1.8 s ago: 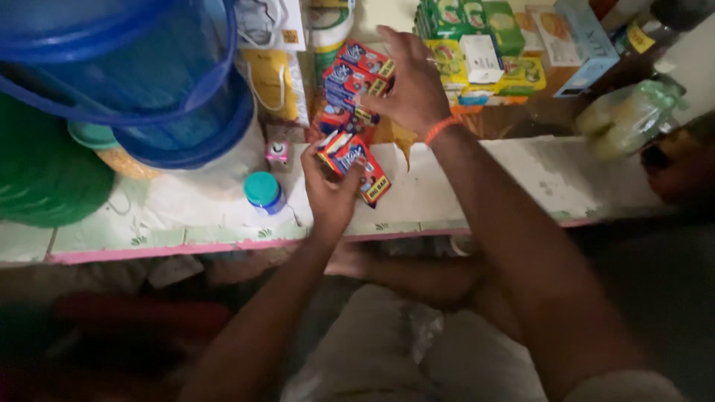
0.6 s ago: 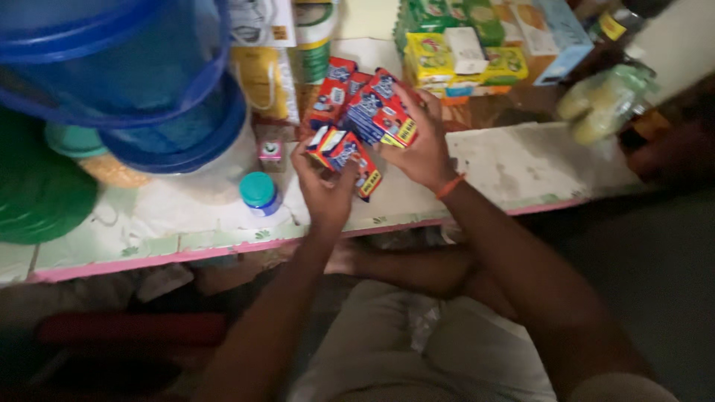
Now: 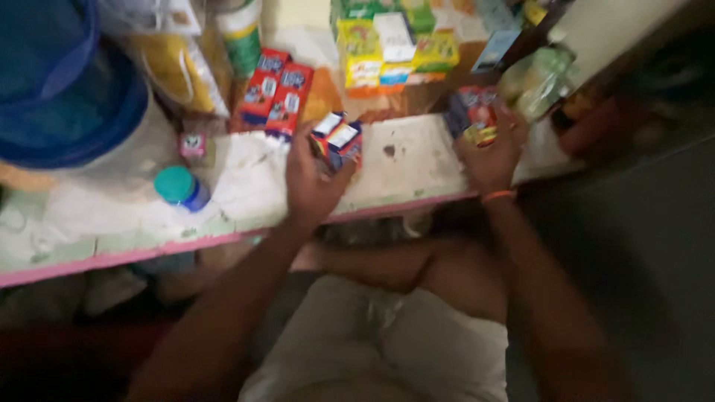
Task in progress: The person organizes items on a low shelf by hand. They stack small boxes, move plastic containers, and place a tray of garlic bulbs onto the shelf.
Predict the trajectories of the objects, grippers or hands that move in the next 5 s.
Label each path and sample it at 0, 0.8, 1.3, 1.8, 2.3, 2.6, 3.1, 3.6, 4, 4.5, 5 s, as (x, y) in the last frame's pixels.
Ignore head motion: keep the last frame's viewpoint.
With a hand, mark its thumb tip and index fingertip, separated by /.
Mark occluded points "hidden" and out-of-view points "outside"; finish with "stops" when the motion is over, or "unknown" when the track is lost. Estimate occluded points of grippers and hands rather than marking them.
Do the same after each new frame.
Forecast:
red and blue detergent bar: (345, 145) (438, 115) (436, 105) (436, 105) (436, 105) (436, 105) (436, 105) (436, 105) (436, 105) (426, 100) (330, 118)
red and blue detergent bar: (327, 127) (425, 119) (417, 108) stops
stack of red detergent bars: (276, 95) (276, 95) (274, 96) (294, 85) (303, 53) (309, 44) (314, 43) (318, 51) (317, 52) (300, 56) (300, 56)
left hand: (354, 160)/(318, 122) (436, 102)/(422, 83) (280, 139)/(263, 104) (286, 124)/(281, 91) (306, 96)/(305, 78) (305, 88)/(303, 63) (314, 83)/(310, 58) (316, 77)/(309, 67) (330, 83)/(308, 46) (336, 164)/(312, 118) (311, 167)/(289, 136)
right hand: (464, 139)/(496, 103) (468, 125)/(498, 107) (468, 137)/(494, 118) (305, 138)/(296, 108) (327, 99)/(320, 81) (317, 95)/(322, 76) (328, 83)/(328, 67) (315, 105)/(317, 60) (329, 131)/(326, 84) (417, 124)/(426, 102) (359, 140)/(341, 103)

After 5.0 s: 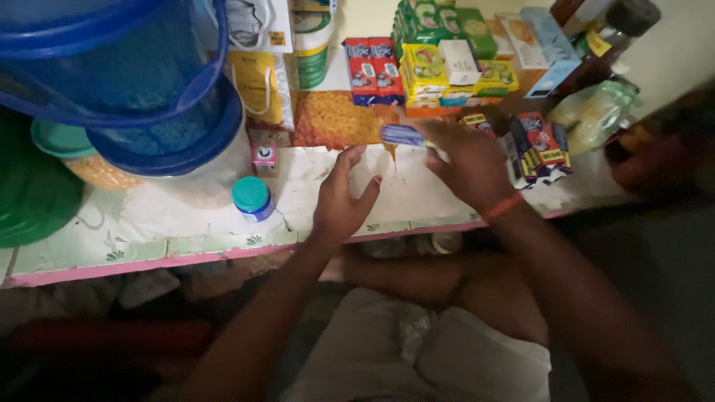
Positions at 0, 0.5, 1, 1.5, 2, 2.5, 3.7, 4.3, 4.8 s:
red and blue detergent bar: (404, 135) (362, 53) (358, 38) (369, 29) stops
red and blue detergent bar: (477, 123) (477, 123) (477, 123) (477, 123) (468, 124) (361, 86) (371, 47) stops
red and blue detergent bar: (540, 137) (540, 137) (540, 137) (540, 137) (540, 137) (540, 137) (527, 128) (357, 101) (370, 72)
left hand: (378, 180)/(360, 149) (373, 178)/(358, 151) (375, 173)/(362, 148) (374, 174)/(362, 148) (374, 180)/(365, 159) (374, 179)/(364, 158) (379, 182)/(372, 163) (377, 181)/(369, 163) (378, 178)/(369, 157)
right hand: (429, 158)/(418, 122) (382, 62)/(377, 51) (377, 30)/(375, 31) (377, 85)/(362, 66) (467, 126)/(491, 103) (385, 95)/(367, 76) (515, 137)/(530, 119) (369, 115)/(355, 86) (386, 78)/(372, 53)

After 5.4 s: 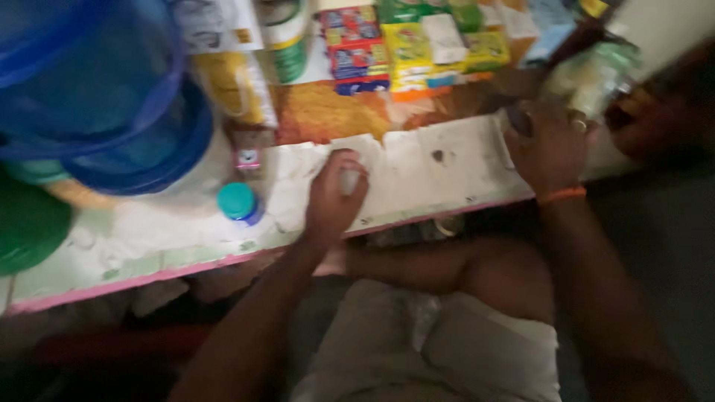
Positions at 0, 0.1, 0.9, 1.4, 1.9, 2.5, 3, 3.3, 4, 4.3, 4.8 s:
red and blue detergent bar: (518, 121) (518, 125) (462, 139) (332, 27) (338, 12) (340, 7) stops
red and blue detergent bar: (548, 116) (548, 116) (548, 116) hidden hidden hidden (542, 111) (537, 86) (334, 26) (338, 28) (349, 28)
red and blue detergent bar: (521, 121) (521, 121) (521, 121) (521, 121) (521, 121) (521, 121) (521, 121) (521, 121) (521, 121) (521, 121) (471, 129)
right hand: (498, 134)/(513, 120) (508, 145)/(531, 123) (473, 151)/(479, 133) (353, 43)/(330, 6) (353, 18)/outside (517, 94)/(531, 91) (540, 124)/(551, 128) (542, 102)/(558, 74) (354, 26)/(341, 16) (351, 22)/(353, 23) (475, 89)/(485, 84)

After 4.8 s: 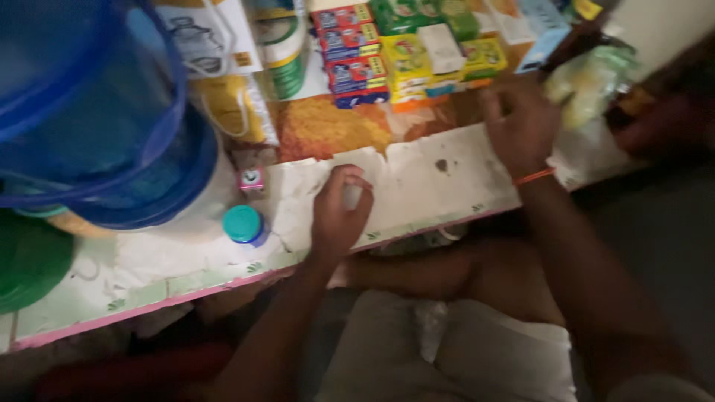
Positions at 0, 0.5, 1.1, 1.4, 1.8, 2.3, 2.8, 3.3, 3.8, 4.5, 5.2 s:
red and blue detergent bar: (475, 146) (424, 156) (351, 68) (347, 54) (350, 61) (349, 61) (348, 64) (359, 55) stops
small blue jar with teal lid: (246, 227) (246, 227) (246, 227) (246, 227) (246, 227) (246, 227) (246, 227) (246, 227) (244, 225) (316, 107) (308, 101)
small pink box: (251, 180) (251, 180) (251, 180) (251, 180) (251, 180) (251, 180) (251, 180) (251, 180) (251, 180) (338, 92) (330, 96)
left hand: (367, 190)/(359, 175) (369, 196)/(359, 180) (370, 192)/(358, 175) (371, 190)/(358, 172) (370, 190)/(358, 174) (374, 188)/(363, 172) (372, 189)/(361, 173) (370, 187)/(359, 166) (263, 253)/(229, 224) (324, 131)/(300, 91) (323, 119)/(302, 86)
right hand: (480, 105)/(490, 100) (432, 168)/(425, 140) (366, 59)/(357, 47) (357, 68)/(350, 38) (364, 79)/(348, 41) (361, 84)/(351, 53) (366, 84)/(355, 54) (394, 203)/(395, 187) (318, 204)/(318, 187) (340, 107)/(338, 84) (336, 112)/(339, 85)

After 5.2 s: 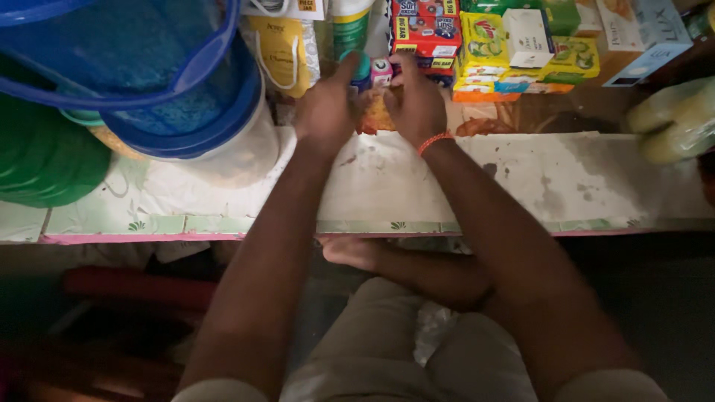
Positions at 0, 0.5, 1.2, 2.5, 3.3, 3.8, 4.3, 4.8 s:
small blue jar with teal lid: (357, 71) hidden hidden hidden hidden hidden hidden (347, 59)
left hand: (369, 94)/(354, 54) (359, 70)/(360, 45) (358, 72)/(367, 45) (371, 64)/(379, 57) (357, 70)/(363, 57) (355, 72)/(364, 57) (356, 68)/(369, 35) (314, 264)/(307, 227)
right hand: (384, 90)/(394, 61) (391, 95)/(397, 57) (395, 95)/(401, 83) (396, 98)/(394, 87) (388, 105)/(383, 84) (391, 104)/(382, 84) (393, 99)/(384, 86) (391, 231)/(382, 222)

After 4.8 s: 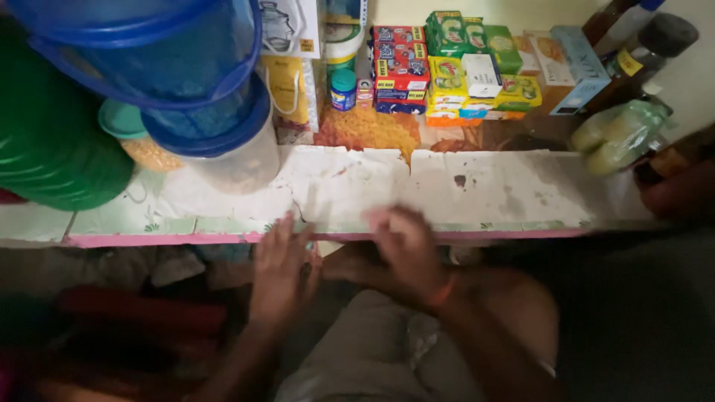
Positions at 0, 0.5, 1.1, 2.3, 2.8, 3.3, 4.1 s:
maroon pouch: hidden hidden hidden outside outside outside (557, 192)
left hand: (314, 255)/(308, 220) (229, 196)/(146, 164) (247, 220)/(118, 211) (285, 212)/(193, 119) outside outside (510, 219)/(500, 151)
right hand: (380, 222)/(373, 216) (374, 292)/(371, 279) (368, 298)/(376, 264) (397, 267)/(425, 229) (391, 269)/(411, 238) (396, 293)/(412, 265) (549, 213)/(564, 190)

